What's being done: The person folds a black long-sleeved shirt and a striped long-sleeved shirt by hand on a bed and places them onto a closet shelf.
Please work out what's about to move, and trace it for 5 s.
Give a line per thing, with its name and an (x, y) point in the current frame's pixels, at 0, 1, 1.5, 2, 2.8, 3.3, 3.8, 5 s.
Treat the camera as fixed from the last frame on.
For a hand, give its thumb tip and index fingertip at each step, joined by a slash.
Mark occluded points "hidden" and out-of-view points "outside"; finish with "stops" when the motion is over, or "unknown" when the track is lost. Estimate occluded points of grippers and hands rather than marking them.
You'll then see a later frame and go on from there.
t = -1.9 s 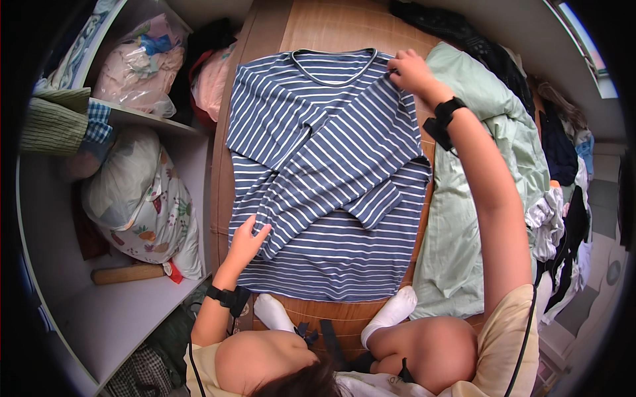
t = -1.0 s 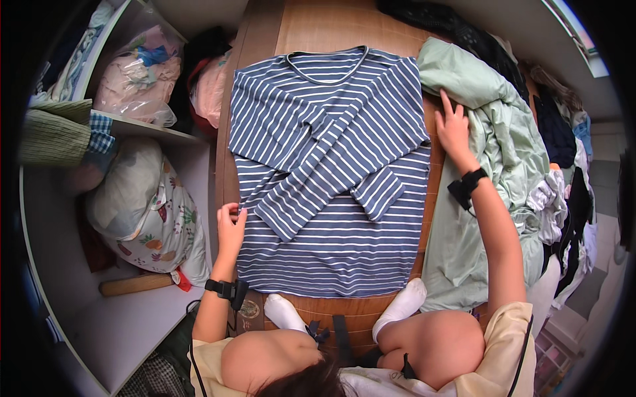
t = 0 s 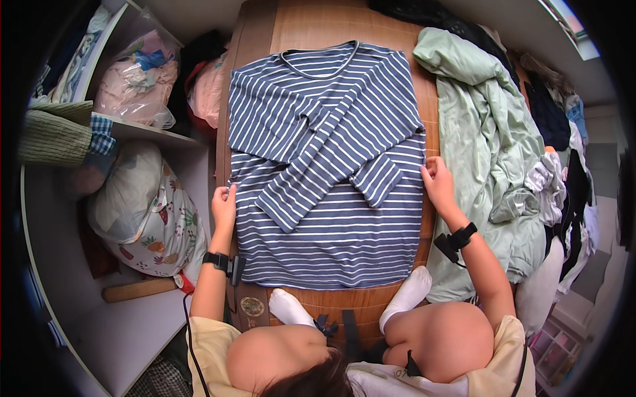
blue and white striped long-sleeved shirt: (328, 164) (327, 178) (327, 176) (324, 178) (330, 177) (328, 172) (326, 171) (331, 206)
left hand: (233, 187)/(230, 190) (273, 287)/(271, 270) (292, 289)/(294, 285) (287, 291)/(287, 285) (263, 172)/(244, 156) (229, 162)/(227, 159) (234, 101)/(233, 105) (248, 207)/(243, 210)
right hand: (421, 169)/(426, 163) (398, 288)/(396, 279) (360, 283)/(355, 279) (378, 298)/(374, 293) (420, 133)/(420, 117) (421, 111)/(422, 106) (395, 61)/(394, 58) (425, 174)/(432, 163)

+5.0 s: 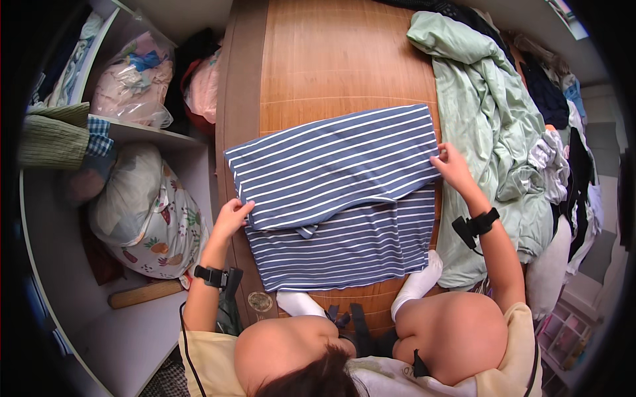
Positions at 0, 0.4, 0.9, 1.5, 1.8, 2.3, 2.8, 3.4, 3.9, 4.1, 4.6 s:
blue and white striped long-sleeved shirt: (338, 194) (335, 191) (335, 195) (335, 195) (335, 194) (336, 150) (336, 178) (335, 179) (333, 180) (335, 180) (340, 187)
left hand: (252, 199)/(247, 203) (211, 176)/(220, 164) (228, 170)/(232, 171) (234, 141)/(224, 127) (233, 143)/(225, 138) (196, 148)/(187, 133) (238, 218)/(245, 201) (235, 178)/(225, 169) (221, 157)/(221, 161) (239, 192)/(237, 198) (237, 218)/(240, 218)
right hand: (431, 156)/(437, 145) (446, 152)/(451, 141) (426, 159)/(437, 143) (414, 120)/(417, 110) (424, 114)/(424, 105) (463, 110)/(459, 91) (445, 187)/(439, 173) (438, 141)/(437, 137) (432, 133)/(427, 141) (424, 171)/(425, 171) (436, 198)/(433, 196)

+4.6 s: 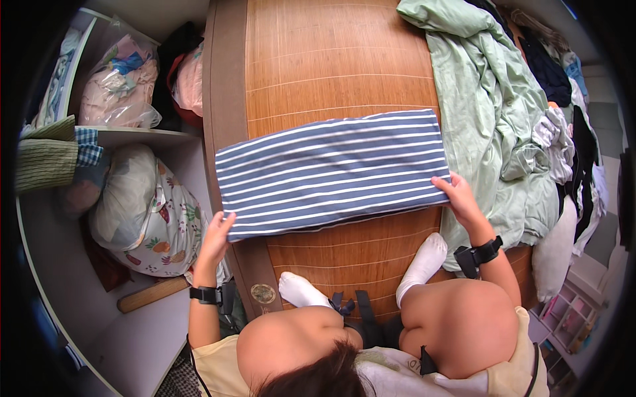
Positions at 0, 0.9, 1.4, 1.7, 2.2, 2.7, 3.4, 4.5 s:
blue and white striped long-sleeved shirt: (333, 173) (332, 177) (330, 177) (333, 177) (331, 151) (330, 159) stops
left hand: (232, 213)/(236, 211) (303, 180)/(292, 150) (248, 168)/(229, 148) (238, 167)/(229, 146) (209, 184)/(211, 173) (241, 202)/(231, 184) (264, 160)/(246, 148) (220, 156)/(219, 168)
right hand: (434, 178)/(431, 176) (353, 183)/(343, 152) (390, 134)/(394, 107) (413, 134)/(412, 115) (444, 135)/(435, 121) (432, 172)/(423, 147) (374, 149)/(381, 119) (433, 126)/(439, 135)

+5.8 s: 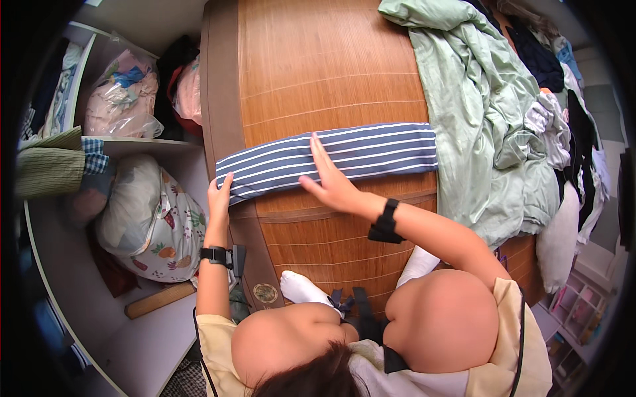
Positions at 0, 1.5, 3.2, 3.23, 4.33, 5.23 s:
blue and white striped long-sleeved shirt: (328, 156) (379, 149) (126, 65) (113, 66) hidden hidden
left hand: (229, 174)/(228, 175) (361, 150)/(355, 119) unknown
right hand: (303, 180)/(312, 139) (413, 128)/(419, 91) (199, 103)/(172, 44) (190, 98)/(170, 48) unknown

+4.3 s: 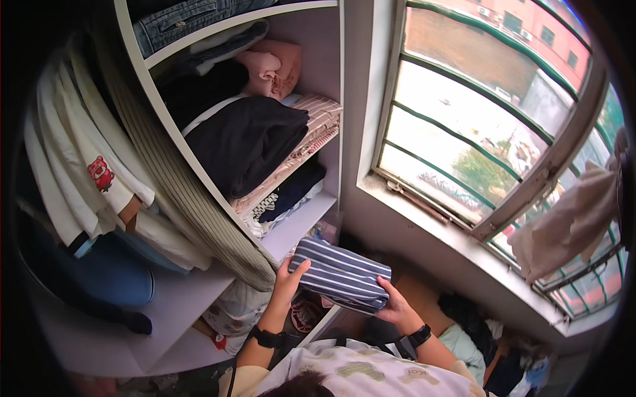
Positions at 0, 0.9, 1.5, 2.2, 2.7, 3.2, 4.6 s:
blue and white striped long-sleeved shirt: (340, 275) (336, 201) (362, 196) (358, 181) (317, 166) (272, 113) (239, 108)
left hand: (307, 261)/(302, 256) (330, 207)/(297, 209) (360, 194)/(325, 176) (366, 200)/(336, 189) (309, 180)/(289, 170) (255, 157)/(234, 135) (269, 160)/(265, 157)
right hand: (377, 278)/(363, 281) (373, 203)/(362, 197) (372, 198)/(344, 180) (365, 175)/(352, 162) (327, 152)/(318, 152) (284, 98)/(277, 108) (246, 101)/(269, 67)

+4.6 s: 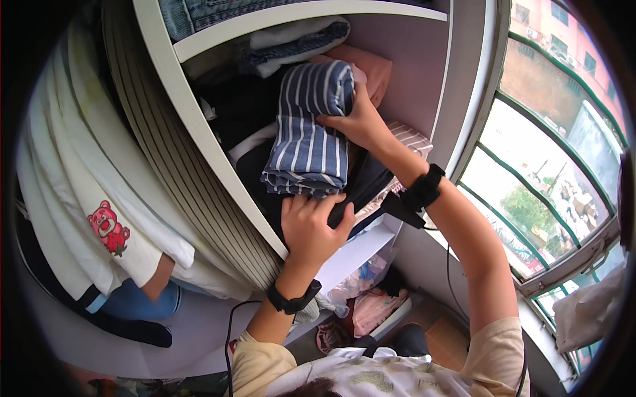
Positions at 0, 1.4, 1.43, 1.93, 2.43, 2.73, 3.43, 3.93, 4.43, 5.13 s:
blue and white striped long-sleeved shirt: (312, 129) (308, 124) (308, 123) (277, 131) (287, 139) (281, 160) (288, 163) (315, 129) (286, 106) (294, 121)
left hand: (345, 204)/(340, 199) (325, 166)/(311, 123) (324, 167)/(311, 124) (331, 179)/(309, 153) (339, 179)/(305, 149) (330, 209)/(295, 170) (322, 217)/(285, 174) (343, 225)/(328, 181) (344, 187)/(330, 146) (285, 168)/(286, 128)
right hand: (319, 120)/(349, 81) (327, 113)/(347, 91) (328, 116)/(349, 87) (315, 141)/(299, 106) (335, 149)/(311, 120) (318, 176)/(284, 160) (317, 202)/(307, 132) (335, 111)/(353, 103) (314, 94)/(309, 110) (345, 131)/(370, 98)

